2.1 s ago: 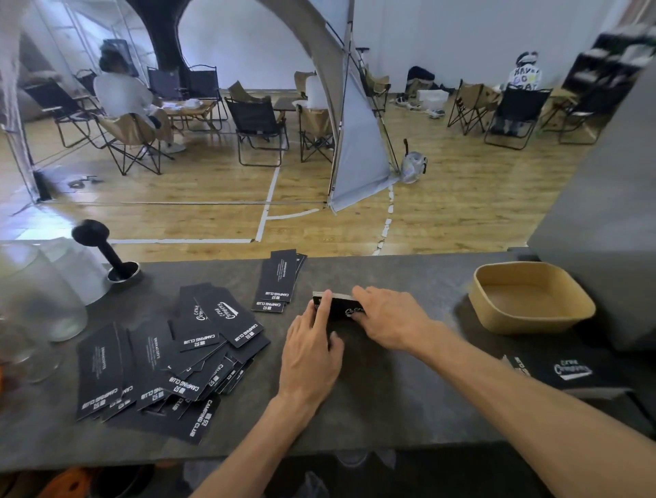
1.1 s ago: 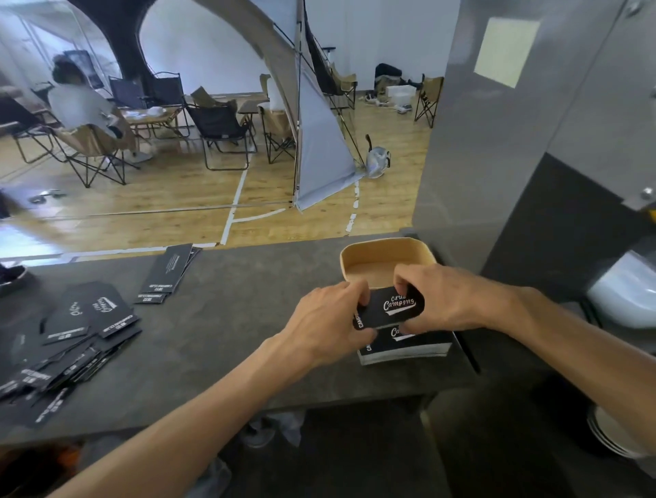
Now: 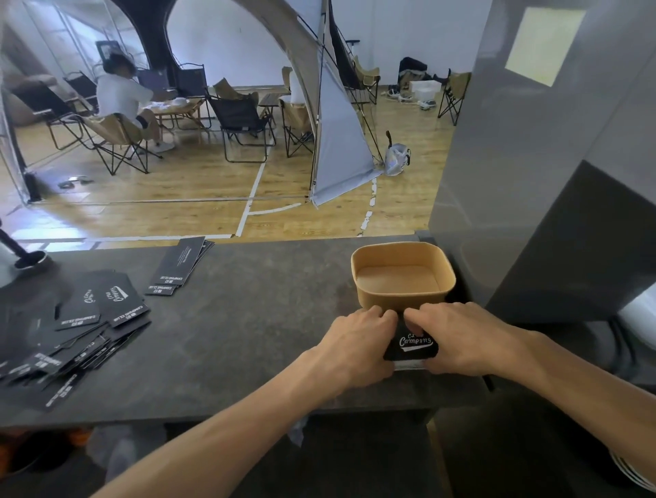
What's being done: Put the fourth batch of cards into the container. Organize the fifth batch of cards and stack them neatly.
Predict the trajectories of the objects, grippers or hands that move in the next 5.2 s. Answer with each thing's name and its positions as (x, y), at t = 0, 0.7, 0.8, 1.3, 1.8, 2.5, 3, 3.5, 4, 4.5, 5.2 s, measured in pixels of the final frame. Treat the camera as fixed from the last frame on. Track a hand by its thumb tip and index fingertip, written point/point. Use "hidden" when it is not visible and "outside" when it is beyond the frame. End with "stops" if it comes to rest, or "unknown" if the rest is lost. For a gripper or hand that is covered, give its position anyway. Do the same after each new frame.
stack of black cards: hidden hidden hidden (169, 284) (212, 295) (225, 289) (223, 290) (220, 290) (222, 289) (209, 290) (215, 288)
left hand: (395, 358)/(392, 331) (187, 286)/(171, 275) (186, 286)/(167, 279) (122, 290)/(128, 289) (161, 280)/(167, 284) (109, 264)/(122, 264) (144, 279)/(154, 281) (167, 271)/(172, 262) (148, 287)/(146, 253) (199, 309)/(200, 288) (189, 314)/(202, 288)
right hand: (418, 362)/(409, 334) (222, 294)/(230, 294) (221, 290)/(230, 289) (222, 295)/(235, 272) (234, 291)/(237, 291) (231, 295)/(241, 284) (230, 294)/(237, 286) (223, 288)/(236, 287) (225, 287)/(239, 286) (224, 277)/(232, 294) (222, 291)/(235, 288)

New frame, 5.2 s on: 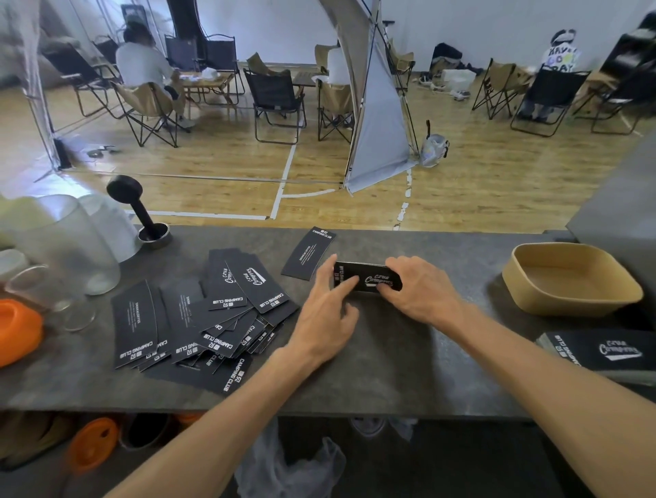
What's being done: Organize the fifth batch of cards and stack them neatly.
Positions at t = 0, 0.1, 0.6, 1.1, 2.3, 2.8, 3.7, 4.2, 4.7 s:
left hand: (348, 304)/(355, 277) (353, 303)/(357, 274) (311, 260)/(294, 248) (327, 280)/(319, 269) (351, 296)/(355, 283) (309, 288)/(295, 264) (283, 284)/(263, 274) (329, 268)/(350, 272) (357, 269)/(346, 262)
right hand: (377, 281)/(389, 278) (380, 281)/(390, 277) (380, 276)/(388, 271) (386, 274)/(392, 273) (376, 277)/(384, 275) (374, 281)/(385, 279) (374, 283)/(384, 279) (376, 284)/(386, 259) (359, 282)/(370, 276)

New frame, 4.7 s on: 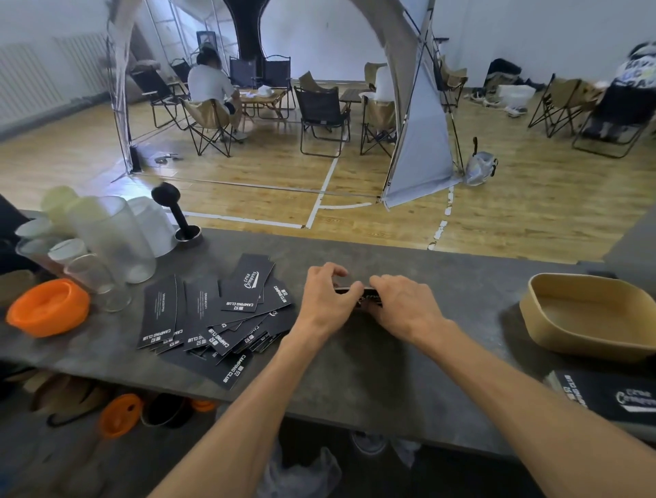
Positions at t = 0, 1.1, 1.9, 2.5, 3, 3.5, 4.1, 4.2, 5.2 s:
stack of black cards: (367, 295) (357, 295) (372, 294) (359, 289) (348, 290) (348, 293) (356, 286) (351, 292) (342, 290)
left hand: (360, 283)/(351, 275) (264, 291)/(230, 268) (368, 281)/(366, 296) (345, 271)/(355, 269) (270, 278)/(238, 277) (287, 267)/(305, 259) (346, 269)/(352, 272) (342, 273)/(345, 281) (307, 279)/(291, 258)
right hand: (362, 296)/(374, 291) (359, 295)/(376, 291) (362, 297)/(373, 285) (352, 290)/(361, 278) (351, 292)/(364, 282) (351, 295)/(365, 283) (350, 287)/(360, 279) (347, 291)/(356, 282) (346, 293)/(358, 281)

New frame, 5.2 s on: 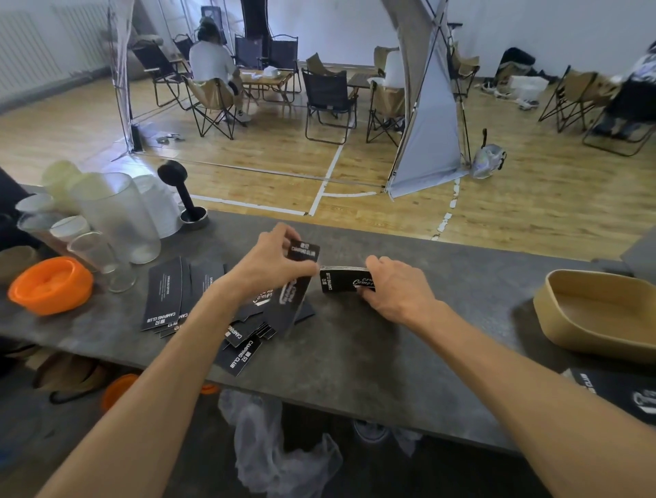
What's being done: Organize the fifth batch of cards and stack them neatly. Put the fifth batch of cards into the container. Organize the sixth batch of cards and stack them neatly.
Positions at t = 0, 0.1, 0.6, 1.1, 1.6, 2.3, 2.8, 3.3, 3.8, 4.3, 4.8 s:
stack of black cards: (354, 279) (352, 280) (356, 281) (358, 281) (368, 280) (627, 366) (603, 389) (595, 388) (588, 397) (588, 397) hidden
left hand: (318, 266)/(302, 244) (312, 249)/(297, 240) (295, 248)/(288, 261) (335, 266)/(333, 254) (350, 264)/(363, 268) outside/(653, 362) (640, 434)/(628, 396) (631, 425)/(637, 397) (520, 347)/(498, 328) (266, 313)/(240, 288) (259, 274)/(256, 265)
right hand: (357, 282)/(370, 271) (357, 282)/(369, 272) (350, 289)/(367, 273) (359, 285)/(368, 273) (373, 282)/(379, 274) outside outside outside/(647, 386) (552, 364)/(552, 345) (292, 287)/(297, 274) (308, 263)/(305, 260)

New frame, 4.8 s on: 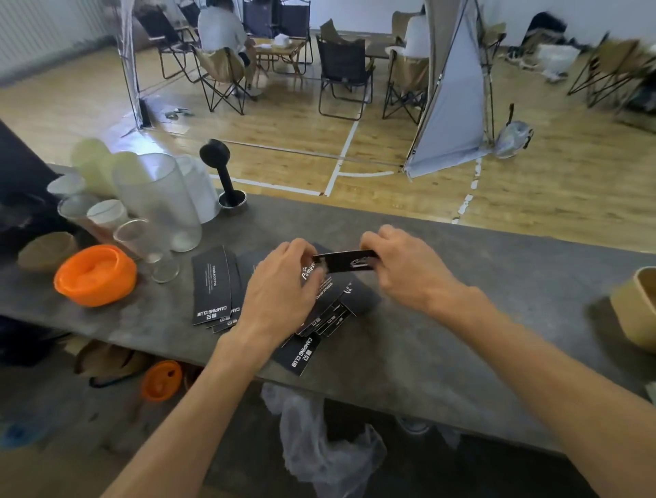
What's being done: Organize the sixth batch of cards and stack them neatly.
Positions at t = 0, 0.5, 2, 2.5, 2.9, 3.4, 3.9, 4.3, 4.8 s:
stack of black cards: (348, 261) (388, 260) (421, 307) (421, 307) (420, 307) (429, 307) (442, 293) stops
left hand: (320, 268)/(316, 258) (317, 301)/(280, 282) (403, 309)/(399, 281) (320, 315)/(284, 291) (348, 336)/(368, 315) (350, 321)/(326, 294) (376, 290)/(371, 271) (364, 287)/(322, 249) (339, 279)/(351, 268)
right hand: (369, 256)/(365, 252) (411, 262)/(406, 255) (435, 300)/(432, 289) (435, 302)/(436, 295) (434, 302)/(435, 296) (435, 303)/(438, 301) (452, 286)/(462, 287) (449, 290)/(457, 288) (447, 287)/(458, 287)

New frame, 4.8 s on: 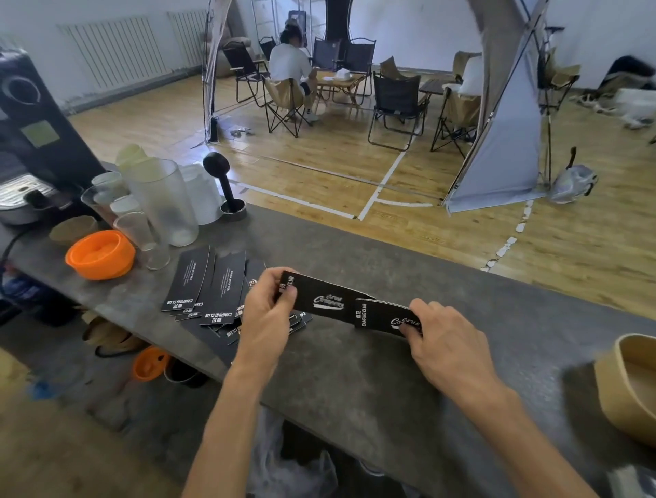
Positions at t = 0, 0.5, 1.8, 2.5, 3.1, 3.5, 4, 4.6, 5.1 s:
stack of black cards: (392, 318) (400, 323) (362, 315) (363, 315) (357, 312) (349, 315) stops
left hand: (290, 289)/(300, 280) (315, 306)/(319, 302) (246, 313)/(228, 300) (288, 301)/(300, 299) (324, 312)/(337, 283) (262, 307)/(233, 279) (202, 295)/(218, 283) (326, 325)/(327, 284) (287, 303)/(279, 285)
right hand: (399, 317)/(412, 319) (402, 327)/(413, 324) (371, 317)/(383, 315) (375, 326)/(385, 320) (371, 314)/(373, 313) (361, 317)/(367, 315) (362, 317)/(368, 315) (355, 324)/(366, 318) (365, 320)/(371, 316)

